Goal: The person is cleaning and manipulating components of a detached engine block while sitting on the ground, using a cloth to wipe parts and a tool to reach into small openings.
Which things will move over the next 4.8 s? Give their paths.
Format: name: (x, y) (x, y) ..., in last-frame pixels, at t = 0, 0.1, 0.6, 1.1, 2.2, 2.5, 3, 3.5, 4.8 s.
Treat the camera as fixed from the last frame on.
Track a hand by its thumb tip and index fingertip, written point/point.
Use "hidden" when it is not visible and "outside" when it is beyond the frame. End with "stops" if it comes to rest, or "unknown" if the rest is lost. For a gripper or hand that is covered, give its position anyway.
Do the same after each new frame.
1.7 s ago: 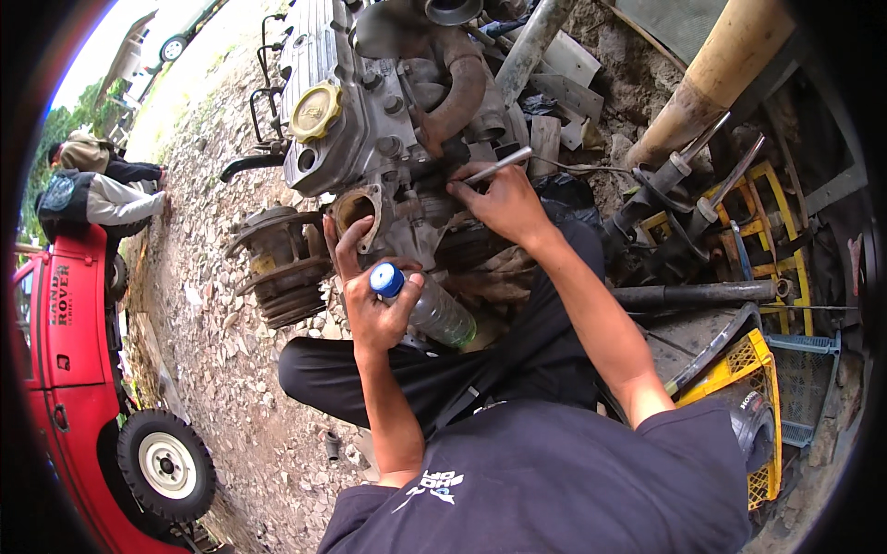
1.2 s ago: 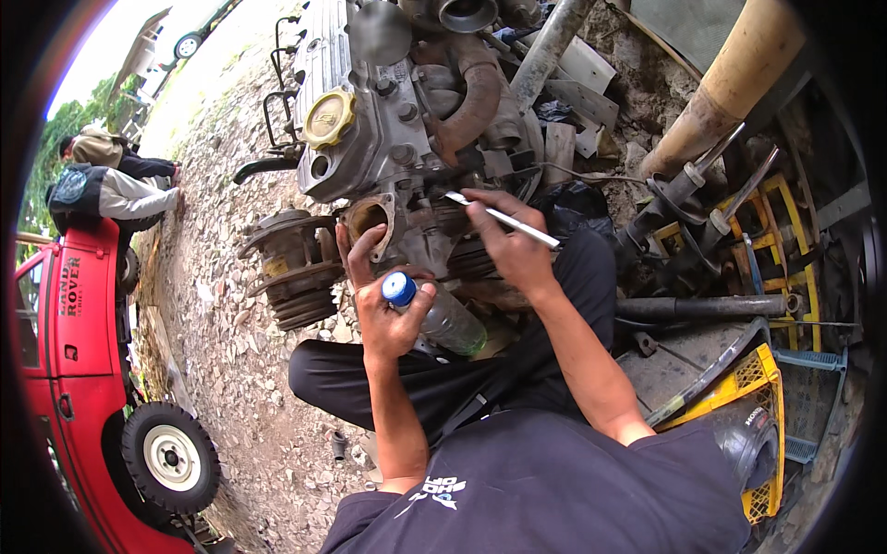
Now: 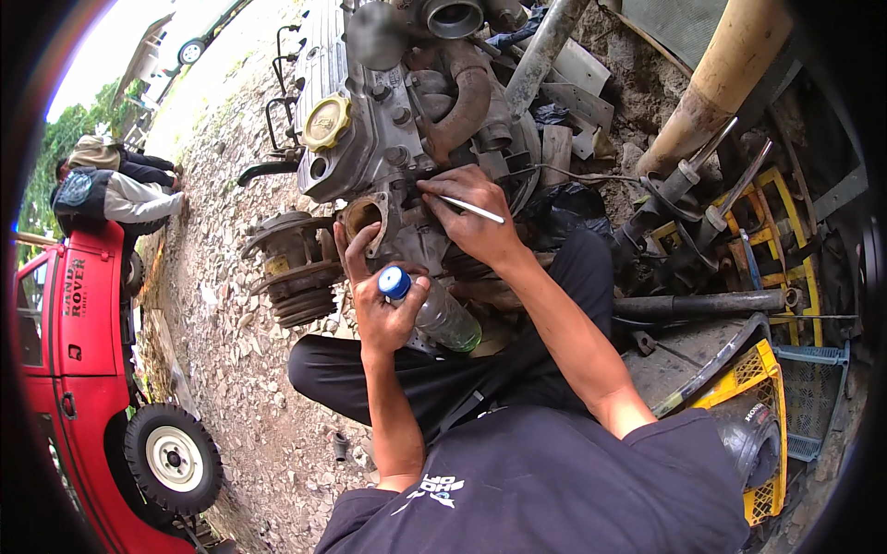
white toothbrush: (464, 206) (473, 208) (474, 199) (472, 188) (504, 225) (498, 240) (510, 230) (521, 236) (517, 241)
right hand: (429, 202)/(425, 188) (432, 202)/(428, 188) (434, 196)/(428, 184) (432, 196)/(430, 187) (463, 218)/(460, 209) (461, 224)/(460, 212) (475, 219)/(472, 210) (479, 221)/(475, 215) (523, 241)/(520, 229)

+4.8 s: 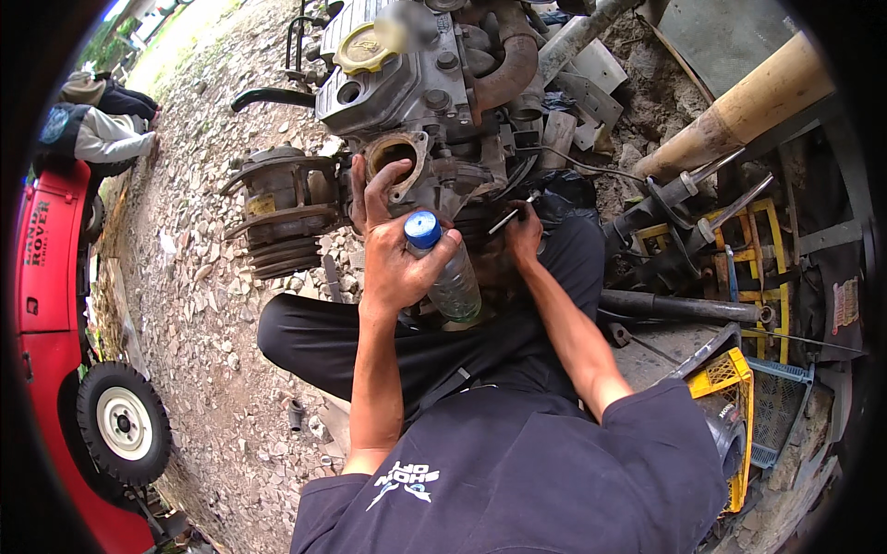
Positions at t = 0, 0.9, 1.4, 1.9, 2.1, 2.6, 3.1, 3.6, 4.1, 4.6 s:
white toothbrush: (510, 216) (510, 230) (655, 262) (508, 223) (469, 221) (487, 230) (553, 241) (475, 246) (467, 248) (506, 237)
dirty brown rag: (495, 270) (489, 272) (557, 255) (498, 170) (523, 194) (493, 177) (519, 217) (506, 210) (511, 220) (502, 218)
left hand: (457, 237)/(448, 231) (450, 243)/(444, 232) (442, 238)/(434, 227) (446, 243)/(438, 232) (449, 246)/(438, 233) (442, 254)/(436, 240) (446, 254)/(435, 239) (445, 253)/(435, 238) (439, 257)/(433, 243) unknown
right hand: (517, 217)/(515, 205) (495, 227)/(513, 228) (657, 210)/(646, 201) (493, 167)/(494, 148) (456, 180)/(455, 148) (484, 211)/(472, 172) (544, 219)/(550, 190) (483, 234)/(465, 211) (478, 240)/(469, 214) (529, 212)/(532, 205)

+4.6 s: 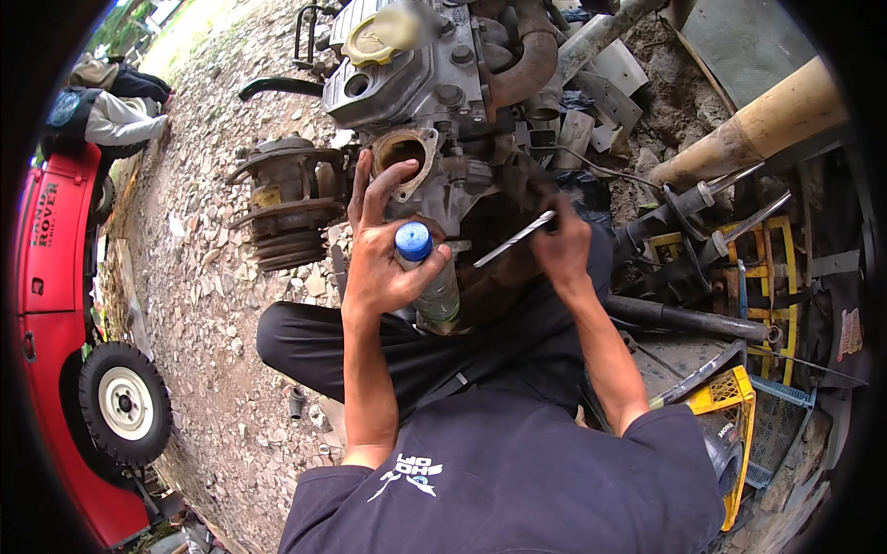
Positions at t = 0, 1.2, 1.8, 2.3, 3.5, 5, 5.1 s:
white toothbrush: (514, 240) (479, 190) (462, 174) (570, 208) (610, 210) (543, 132) (530, 146)
dirty brown rag: (510, 222) (499, 233) (497, 237) (513, 213) (517, 244) stops
right hand: (539, 215)/(542, 207) (494, 178)/(498, 156) (488, 168)/(493, 153) (539, 178)/(554, 174) (564, 182)/(551, 182) (496, 142)/(502, 144) (495, 148)/(501, 153)

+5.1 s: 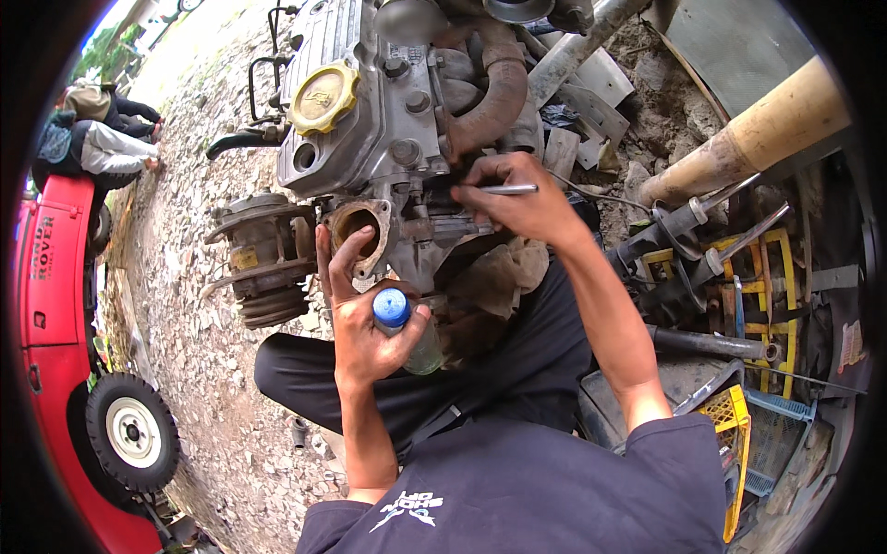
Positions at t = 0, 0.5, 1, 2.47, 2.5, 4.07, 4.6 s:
white toothbrush: (502, 190) (501, 168) stops
right hand: (463, 197)/(471, 199) (458, 183)/(468, 190) (463, 189)/(461, 187) (475, 192)/(471, 186) stops

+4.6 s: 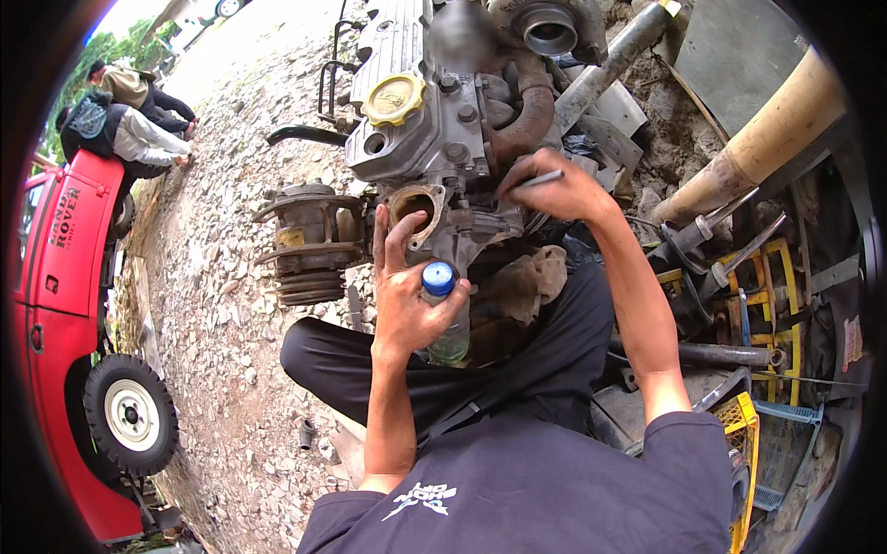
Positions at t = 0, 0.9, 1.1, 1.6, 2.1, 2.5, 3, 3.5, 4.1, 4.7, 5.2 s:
white toothbrush: (535, 181) (521, 148) (521, 169) (598, 173) (567, 241) (563, 233) (569, 242) (477, 223) (472, 222) (479, 217) (497, 210)
dirty brown rag: (523, 287) (523, 287) (523, 287) (523, 287) (523, 287) (520, 276) (514, 226) (516, 258) (525, 270) (528, 273) (516, 284)
left hand: (462, 285)/(452, 281) (460, 285)/(450, 280) (462, 283)/(450, 280) (463, 282)/(447, 280) (462, 284)/(446, 280) (463, 284)/(450, 280) (463, 286)/(451, 280) (464, 283)/(449, 276) (460, 282)/(450, 272) (463, 278)/(451, 270) (457, 276)/(442, 266)
right hand: (512, 193)/(505, 188) (510, 186)/(496, 180) (510, 184)/(498, 177) (592, 146)/(571, 174) (543, 237)/(559, 260) (558, 237)/(561, 236) (535, 207)/(532, 198) (458, 239)/(490, 212) (452, 253)/(492, 206) (463, 257)/(477, 208) (501, 223)/(503, 198)

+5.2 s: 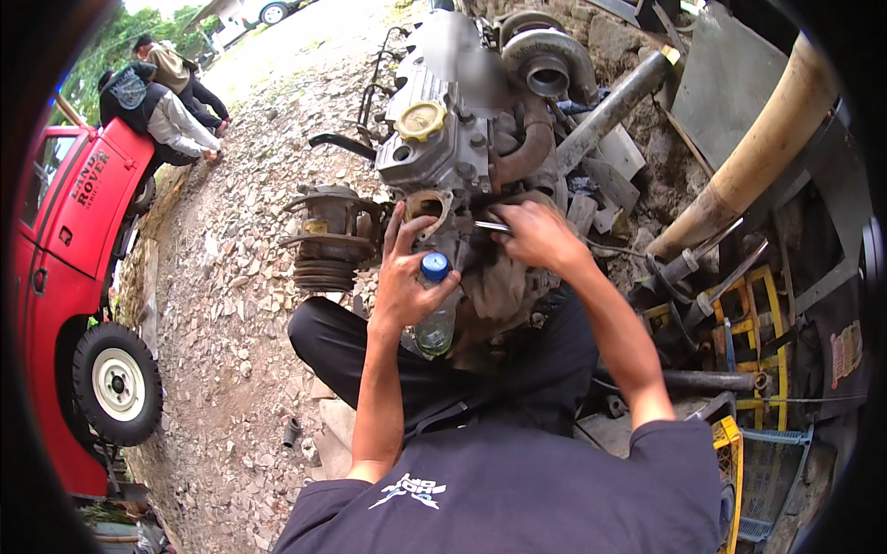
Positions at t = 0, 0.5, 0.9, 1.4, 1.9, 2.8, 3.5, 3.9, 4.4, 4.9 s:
clear plastic bottle with blue cap: (435, 310) (435, 312) (433, 311) (432, 313) (434, 311) (430, 306) (459, 279) stops
white toothbrush: (495, 227) (540, 234) (578, 157) (550, 135) (546, 119) (525, 112) (515, 87) (469, 104) (479, 110) (482, 117)
left hand: (454, 276)/(442, 267) (456, 280)/(444, 272) (456, 285)/(445, 276) (456, 285)/(445, 276) (457, 285)/(447, 278) (449, 279)/(442, 272) (461, 245)/(458, 239) stops
right hand: (497, 238)/(501, 217) (533, 216)/(517, 240) (582, 140)/(565, 148) (531, 117)/(530, 120) (516, 104)/(513, 110) (500, 101)/(505, 103) (501, 78)/(497, 82) (470, 98)/(471, 95) (477, 106)/(478, 108) (482, 105)/(479, 110)

